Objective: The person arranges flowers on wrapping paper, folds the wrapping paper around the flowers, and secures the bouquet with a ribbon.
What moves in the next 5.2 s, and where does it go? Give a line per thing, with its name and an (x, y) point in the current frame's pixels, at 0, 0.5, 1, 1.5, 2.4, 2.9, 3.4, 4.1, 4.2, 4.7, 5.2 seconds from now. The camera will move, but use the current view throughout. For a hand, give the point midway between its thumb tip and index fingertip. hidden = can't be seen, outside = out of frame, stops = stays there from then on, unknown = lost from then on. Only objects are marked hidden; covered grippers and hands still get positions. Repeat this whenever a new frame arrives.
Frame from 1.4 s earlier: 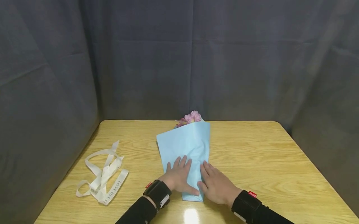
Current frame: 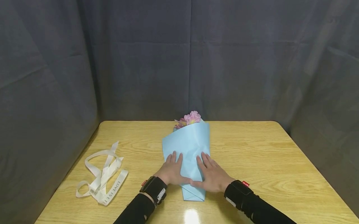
pink flower bouquet in light blue wrapping paper: (190, 154) (190, 153) (190, 153) (190, 154) (191, 154) (191, 155) (190, 154) (195, 153) (198, 152) (223, 149) (252, 148)
left hand: (188, 164) (183, 156) (181, 154) (184, 154) (180, 153) (182, 156) (182, 154) (181, 156) (181, 156) (180, 157) (178, 158)
right hand: (195, 165) (200, 158) (200, 159) (198, 163) (196, 160) (193, 163) (191, 163) (191, 168) (194, 167) (218, 162) (243, 159)

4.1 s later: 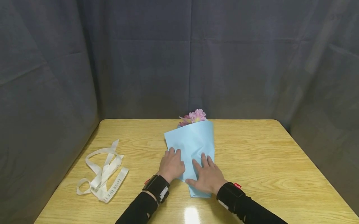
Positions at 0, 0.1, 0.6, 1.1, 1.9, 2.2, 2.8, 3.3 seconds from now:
pink flower bouquet in light blue wrapping paper: (195, 151) (198, 151) (223, 147) (252, 146) (266, 145) (268, 145) (272, 146) (272, 146)
left hand: (181, 155) (181, 155) (180, 155) (178, 156) (175, 157) (175, 157) (169, 152) (150, 150)
right hand: (191, 166) (194, 165) (218, 160) (243, 157) (260, 157) (259, 153) (240, 146) (235, 149)

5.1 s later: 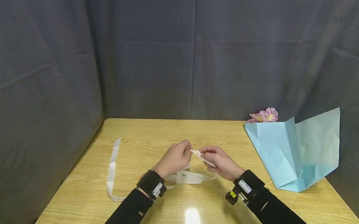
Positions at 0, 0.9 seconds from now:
white printed ribbon: (187, 173) (193, 148)
left hand: (192, 150) (171, 145)
right hand: (198, 153) (221, 154)

